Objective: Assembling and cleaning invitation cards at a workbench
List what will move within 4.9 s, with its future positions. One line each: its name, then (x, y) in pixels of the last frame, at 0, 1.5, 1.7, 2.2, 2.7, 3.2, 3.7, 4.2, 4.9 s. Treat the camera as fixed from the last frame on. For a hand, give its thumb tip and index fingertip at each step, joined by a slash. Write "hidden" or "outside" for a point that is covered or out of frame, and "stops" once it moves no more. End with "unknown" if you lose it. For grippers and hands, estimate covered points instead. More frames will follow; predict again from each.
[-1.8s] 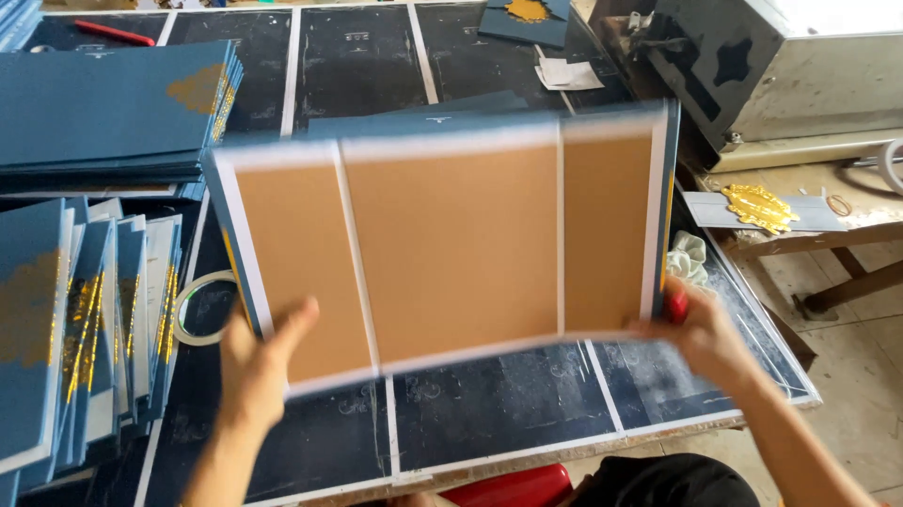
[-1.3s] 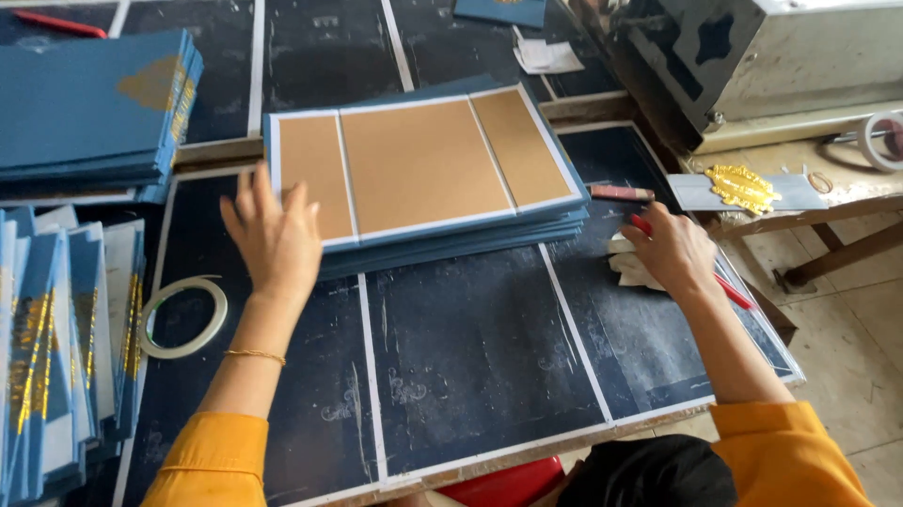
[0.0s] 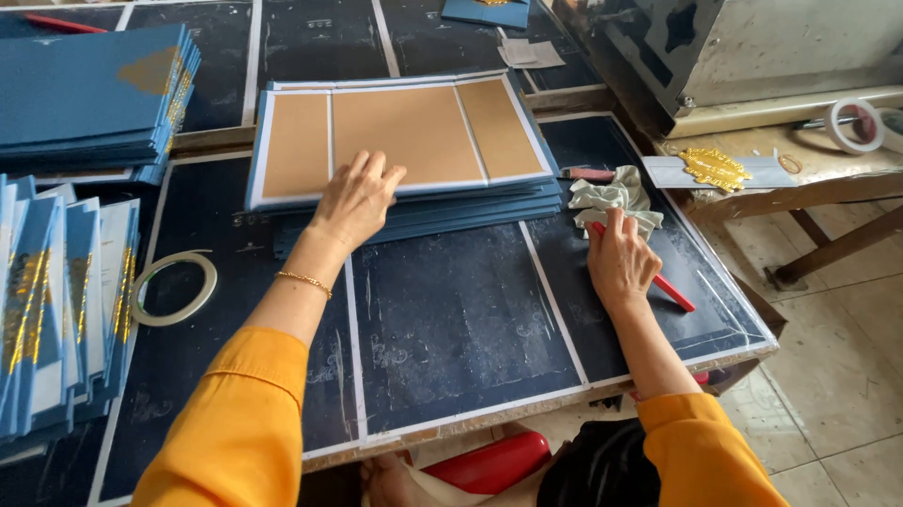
blue trifold cover with brown lining: (399, 138) (457, 349) (462, 348) (457, 341) (461, 344) (460, 344) (451, 341) stops
printed white invitation sheet: hidden (435, 132) (435, 132) (435, 132) (458, 124) (494, 153) (411, 233) (421, 287) (636, 378)
red pen-shaped creasing tool: (646, 270) (435, 231) (434, 237) (608, 282) (626, 287) (629, 288) (615, 309) (554, 359) hidden
left hand: (391, 200)/(393, 180) (443, 369)/(425, 328) (490, 435)/(448, 346) (484, 434)/(469, 352) (395, 110)/(382, 75) (424, 171)/(446, 159) (358, 263)/(350, 267) (378, 311)/(382, 280) (532, 343)/(532, 312)
right hand: (586, 228)/(611, 213) (412, 264)/(387, 263) (401, 264)/(380, 262) (558, 273)/(552, 267) (574, 264)/(581, 266) (581, 265)/(588, 270) (588, 311)/(591, 303) (523, 365)/(523, 364) (558, 340)/(581, 338)

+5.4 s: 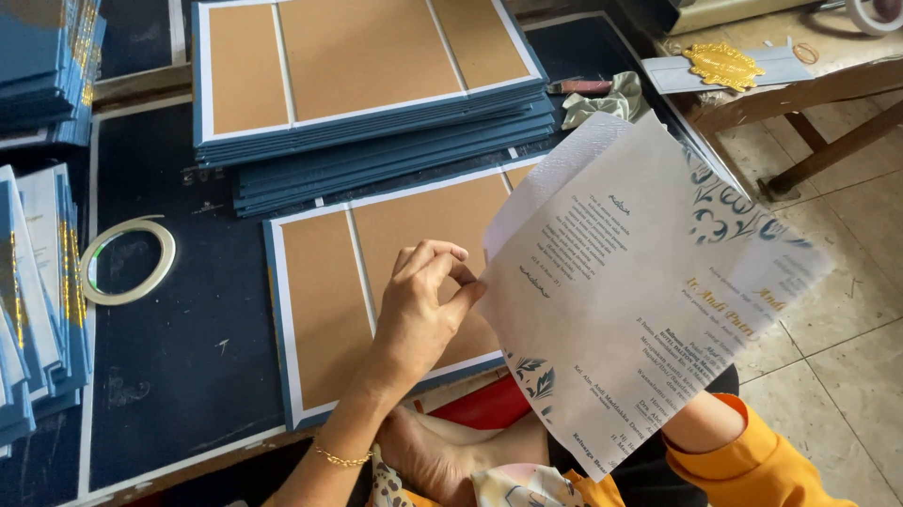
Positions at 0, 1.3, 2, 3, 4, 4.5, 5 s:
printed white invitation sheet: (642, 289) (456, 272) (452, 275) (446, 283) (449, 276) (436, 281) (438, 285)
red pen-shaped creasing tool: hidden (681, 269) (672, 279) (677, 277) (670, 287) (658, 300) (659, 303)
left hand: (482, 287)/(472, 285) (281, 412)/(271, 420) (282, 418)/(258, 402) (272, 293)/(260, 254) (276, 293)/(265, 253) (604, 195)/(568, 148) (602, 194)/(571, 148)
right hand: (613, 263)/(643, 225) (650, 288)/(662, 288) (649, 293)/(691, 304) (645, 299)/(655, 299) (643, 302)/(666, 310) (638, 298)/(661, 315) (647, 299)/(657, 308)

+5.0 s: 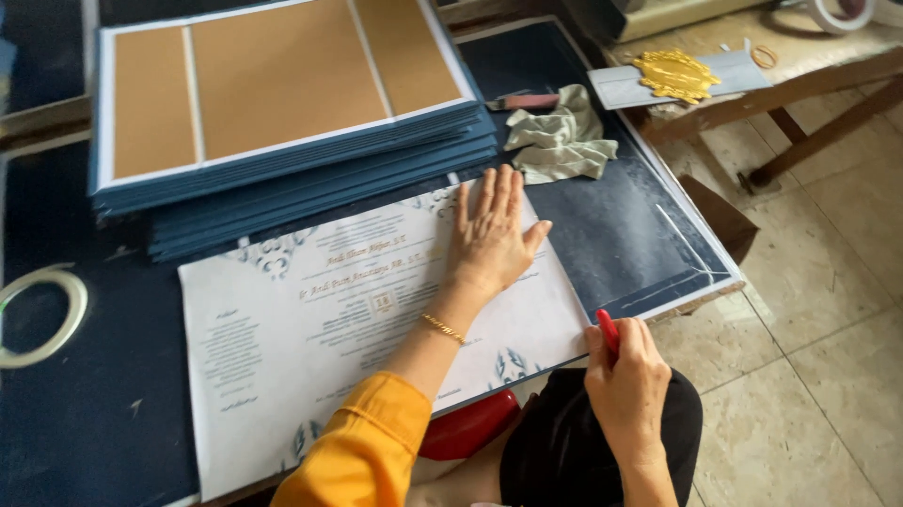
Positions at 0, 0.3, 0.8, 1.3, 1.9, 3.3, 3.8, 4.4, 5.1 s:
red pen-shaped creasing tool: (610, 335) (616, 333) (613, 333) (610, 341) (473, 265) (462, 474) (318, 377) (310, 328) (315, 317)
left hand: (549, 221)/(518, 170) (511, 266)/(485, 209) (379, 344)/(324, 291) (522, 397)/(489, 325) (451, 418)/(461, 396) (277, 389)/(230, 344) (262, 395)/(232, 352) stops
right hand: (597, 331)/(608, 340) (600, 329)/(616, 345) (594, 333)/(619, 352) (614, 356)/(610, 315) (440, 202)/(443, 203) (433, 380)/(441, 355) (290, 316)/(283, 295) (278, 267)/(275, 245) (277, 254)/(279, 249)

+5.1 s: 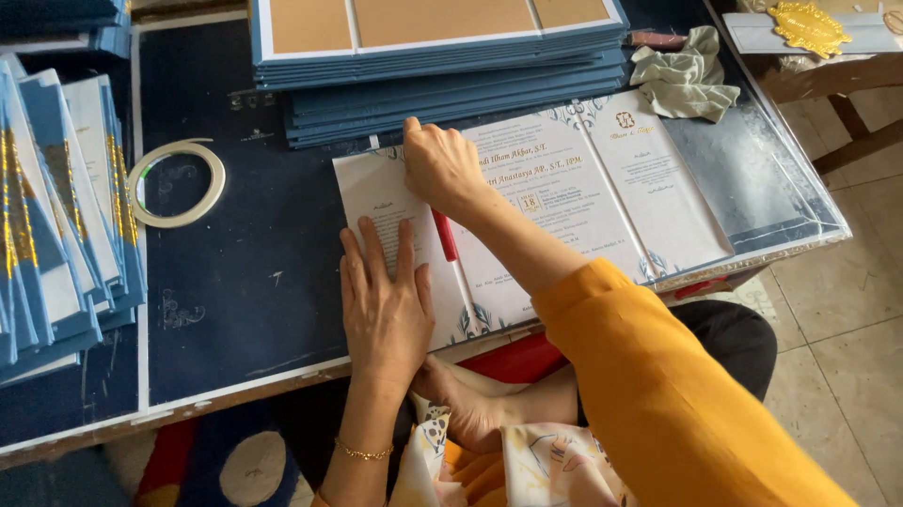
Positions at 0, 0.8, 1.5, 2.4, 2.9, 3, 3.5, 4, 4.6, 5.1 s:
red pen-shaped creasing tool: (440, 220) (652, 271) hidden (733, 245) (729, 96) (735, 121) (721, 234) (685, 247) (625, 211) (548, 123)
pale green wiping cloth: (684, 77) (684, 77) (684, 77) (684, 77) (676, 65) (683, 65) (656, 200) (639, 205) (585, 171) (520, 100)
left hand: (425, 268)/(404, 221) (413, 258)/(398, 212) (411, 254)/(395, 208) (479, 264)/(431, 211) (475, 262)/(449, 207) (477, 264)/(448, 209) (617, 321)/(607, 251) (612, 304)/(609, 267) (600, 314)/(601, 280) (594, 321)/(604, 299)
right hand: (414, 151)/(417, 146) (593, 262)/(592, 237) (590, 180)/(577, 177) (694, 232)/(663, 218) (674, 79)/(688, 72) (680, 93)/(691, 78) (679, 236)/(657, 213) (627, 245)/(626, 236) (578, 208)/(564, 190) (493, 122)/(492, 117)

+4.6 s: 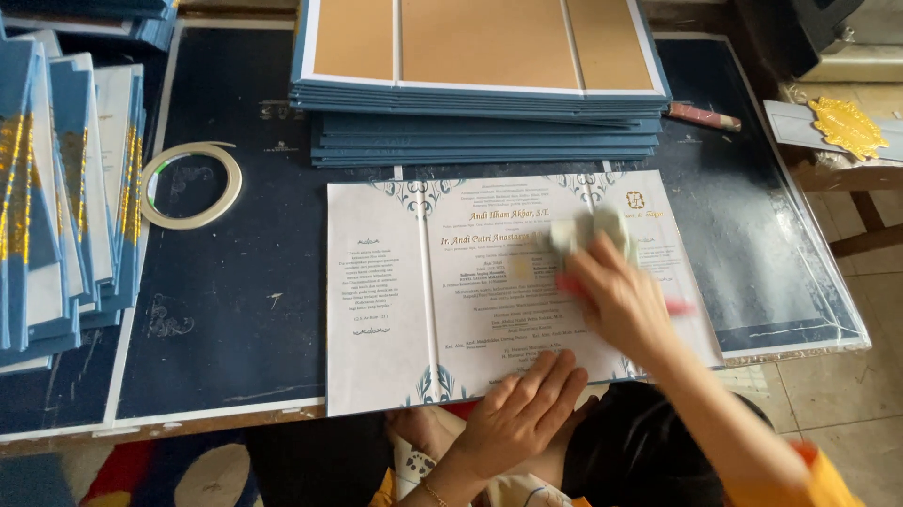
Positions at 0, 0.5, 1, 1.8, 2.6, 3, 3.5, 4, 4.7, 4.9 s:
red pen-shaped creasing tool: (624, 296) (560, 190) (562, 270) (561, 189) (462, 197) (611, 216) (466, 426) (648, 403) (651, 358) (475, 404)
pale green wiping cloth: (593, 239) (528, 156) (516, 227) (528, 158) (452, 166) (579, 170) (463, 376) (637, 342) (641, 301) (462, 333)
left hand: (575, 408)/(583, 373) (572, 404)/(584, 389) (570, 405)/(570, 391) (570, 411)/(575, 392) (412, 333)/(386, 274) (402, 343)/(369, 288) (400, 344)/(372, 289) (402, 343)/(370, 285) (398, 337)/(367, 276) (392, 338)/(372, 280)
right hand: (576, 282)/(565, 261) (506, 178)/(505, 173) (526, 267)/(488, 236) (501, 176)/(503, 172) (424, 182)/(406, 165) (556, 187)/(557, 180) (410, 415)/(408, 388) (598, 357)/(620, 321) (593, 315)/(622, 279) (421, 374)/(422, 376)

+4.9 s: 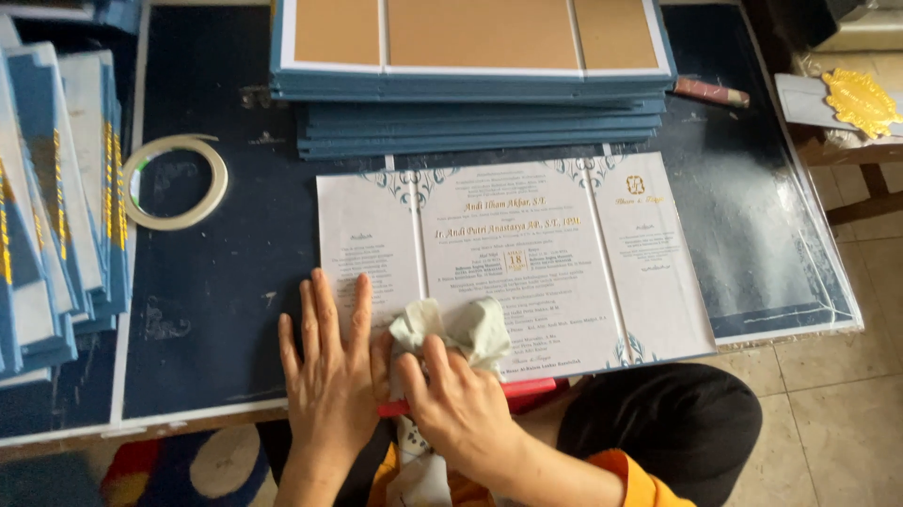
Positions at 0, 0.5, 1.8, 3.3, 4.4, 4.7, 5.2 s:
red pen-shaped creasing tool: (468, 397) (656, 333) (657, 294) (725, 289) (514, 296) (423, 238) (386, 194)
pale green wiping cloth: (454, 331) (652, 274) (632, 240) (707, 234) (709, 187) stops
left hand: (385, 335)/(361, 279) (390, 335)/(361, 276) (595, 377)/(589, 322) (596, 381)/(587, 323) (377, 355)/(336, 300) (344, 365)/(328, 324) (339, 403)/(339, 381)
right hand: (415, 369)/(416, 371) (592, 295)/(630, 256) (599, 275)/(606, 271) (679, 249)/(694, 203) (494, 302)/(446, 298) (369, 235)/(336, 227) (340, 204)/(310, 173)

